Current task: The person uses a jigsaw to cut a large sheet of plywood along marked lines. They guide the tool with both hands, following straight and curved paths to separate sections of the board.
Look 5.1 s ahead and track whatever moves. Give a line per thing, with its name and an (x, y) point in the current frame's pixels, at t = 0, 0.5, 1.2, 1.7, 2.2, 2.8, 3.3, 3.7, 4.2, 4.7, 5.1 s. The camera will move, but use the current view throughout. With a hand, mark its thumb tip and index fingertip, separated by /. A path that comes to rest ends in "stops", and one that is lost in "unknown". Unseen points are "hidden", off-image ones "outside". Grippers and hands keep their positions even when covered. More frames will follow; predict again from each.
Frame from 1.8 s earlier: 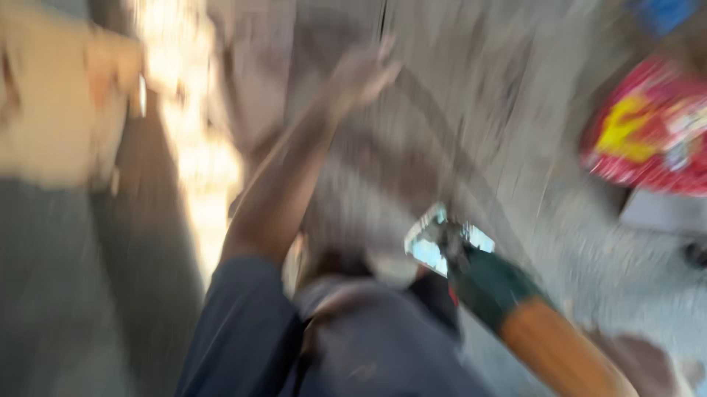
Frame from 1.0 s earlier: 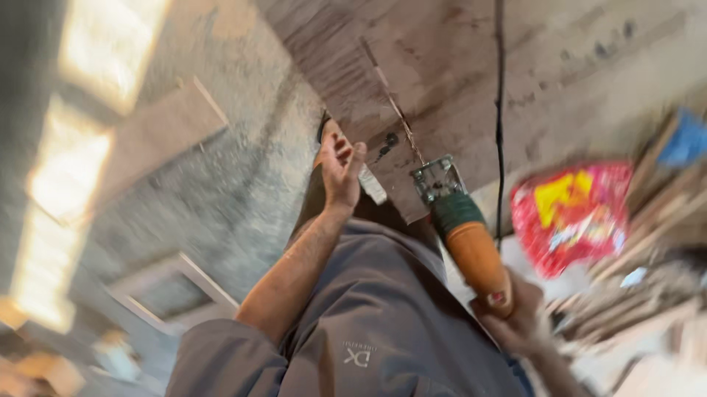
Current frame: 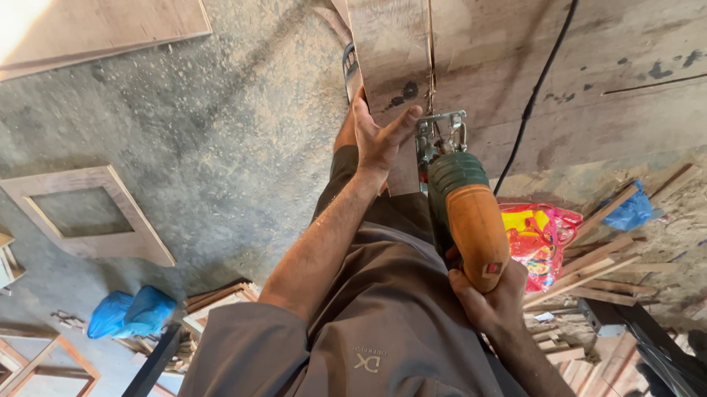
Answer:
green and orange jigsaw: (464, 207) (452, 172) (470, 193) (471, 185) (474, 188) (475, 188) (476, 184) (478, 182) (478, 179) (477, 174) (474, 170)
large plywood sheet with slits: (519, 83) (524, 72) (517, 86) (518, 88) (520, 84) (522, 88) (524, 90) (524, 87) (525, 86) (529, 84) (520, 66)
left hand: (417, 113)/(372, 83) (411, 104)/(377, 101) (421, 113)/(389, 113) (422, 115)/(390, 116) (405, 110)/(393, 117) (398, 113)/(395, 122) (402, 120)/(395, 129) (403, 122)/(395, 130) (404, 126)/(395, 135) (405, 127)/(396, 137) (384, 80)/(386, 86)
right hand: (455, 270)/(457, 251) (443, 234)/(449, 219) (457, 265)/(461, 250) (458, 256)/(461, 240) (459, 263)/(463, 247) (461, 263)/(465, 244) (461, 261)/(463, 245) (463, 259)/(465, 243) (464, 258)/(464, 240) (462, 253)/(463, 236) (459, 247)/(462, 233)

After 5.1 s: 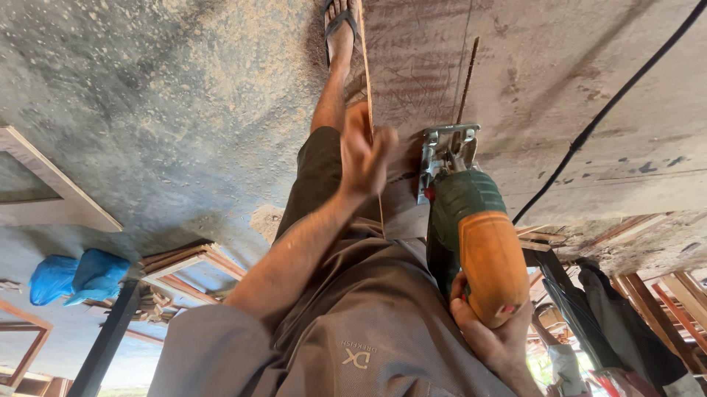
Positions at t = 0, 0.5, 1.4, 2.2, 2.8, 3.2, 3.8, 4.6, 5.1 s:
large plywood sheet with slits: (528, 112) (529, 109) (531, 102) (534, 102) (534, 101) (535, 102) (532, 99) stops
left hand: (394, 129)/(388, 117) (398, 81)/(384, 97) (398, 88)/(383, 103) (399, 95)/(386, 105) (401, 100)/(389, 106) (399, 105)/(387, 112) (397, 111)/(384, 115) (396, 119)/(386, 118) (396, 125)/(386, 127)

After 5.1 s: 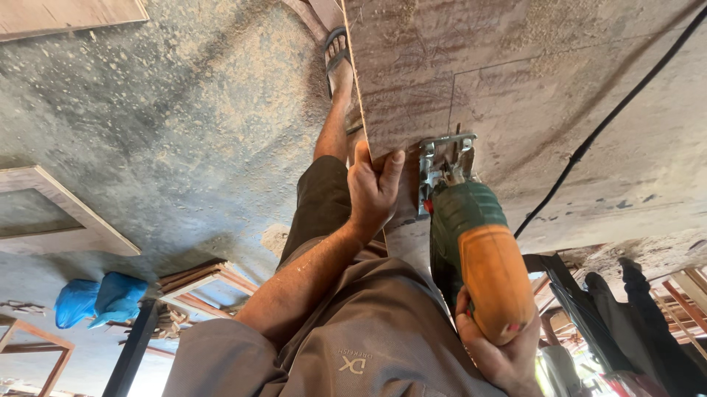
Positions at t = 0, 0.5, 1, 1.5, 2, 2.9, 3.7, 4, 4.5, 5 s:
left hand: (398, 154)/(389, 154) (399, 158)/(389, 152) (398, 162)/(387, 157) (400, 164)/(387, 160) (403, 169)/(388, 167) (404, 175)/(386, 174) (401, 184)/(389, 180) (403, 186)/(397, 193) (403, 191)/(387, 189) (403, 194)/(388, 192)

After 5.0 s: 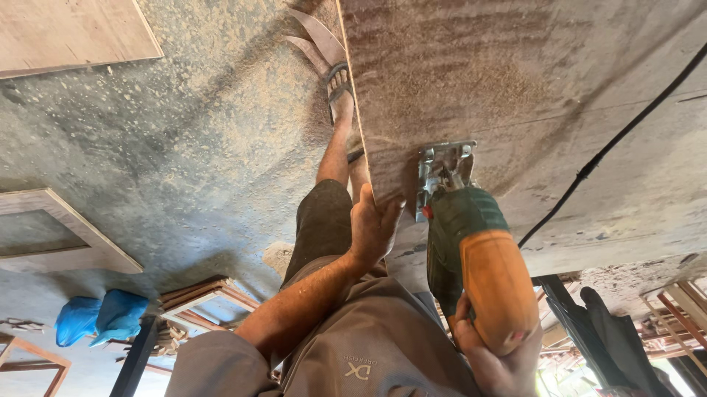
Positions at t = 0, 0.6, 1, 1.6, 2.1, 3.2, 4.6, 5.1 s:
green and orange jigsaw: (475, 241) (477, 243) (478, 243) (480, 245) (480, 243) (476, 239) (487, 365) outside
large plywood sheet with slits: (521, 137) (523, 139) (525, 140) (526, 140) (525, 139) (540, 139) (558, 218) (598, 207)
left hand: (400, 197)/(386, 196) (403, 203)/(386, 202) (401, 205)/(387, 199) (404, 208)/(390, 200) (403, 210)/(388, 207) (406, 205)/(392, 194) (435, 204)/(423, 152) (661, 77)/outside
right hand: (465, 327)/(467, 304) (465, 326)/(466, 309) (465, 324)/(472, 296) (467, 329)/(474, 301) (466, 328)/(472, 303) (464, 317)/(460, 290) outside/(478, 380) outside/(451, 395)

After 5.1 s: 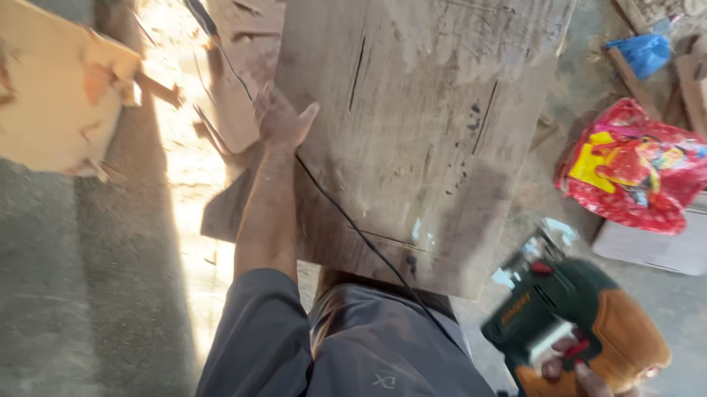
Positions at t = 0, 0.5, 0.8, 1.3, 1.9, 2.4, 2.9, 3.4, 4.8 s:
green and orange jigsaw: (574, 320) (496, 342) (429, 355) (358, 384) (298, 350) (272, 310) (353, 333) (321, 361) (326, 295)
large plywood sheet with slits: (403, 127) (395, 136) (391, 131) (378, 152) (366, 199) (407, 204) (468, 248) (468, 248) (440, 234)
black power cord: (359, 232) (359, 232) (359, 232) (359, 232) (359, 232) (359, 232) (317, 211) (261, 184) hidden
left hand: (322, 101)/(266, 75) (292, 134)/(279, 124) (288, 174)/(274, 168) (253, 186)/(235, 183) (220, 129)/(210, 111) (338, 72)/(332, 49) (312, 113)/(328, 90) (239, 91)/(252, 60) (492, 286)/(522, 273)
right hand: (572, 361)/(576, 316) (493, 322)/(502, 300) (456, 344)/(470, 332) outside/(370, 390) (273, 369)/(294, 354) (243, 322)/(272, 316) (310, 345)/(338, 333) (284, 368)/(302, 360) (304, 294)/(311, 291)

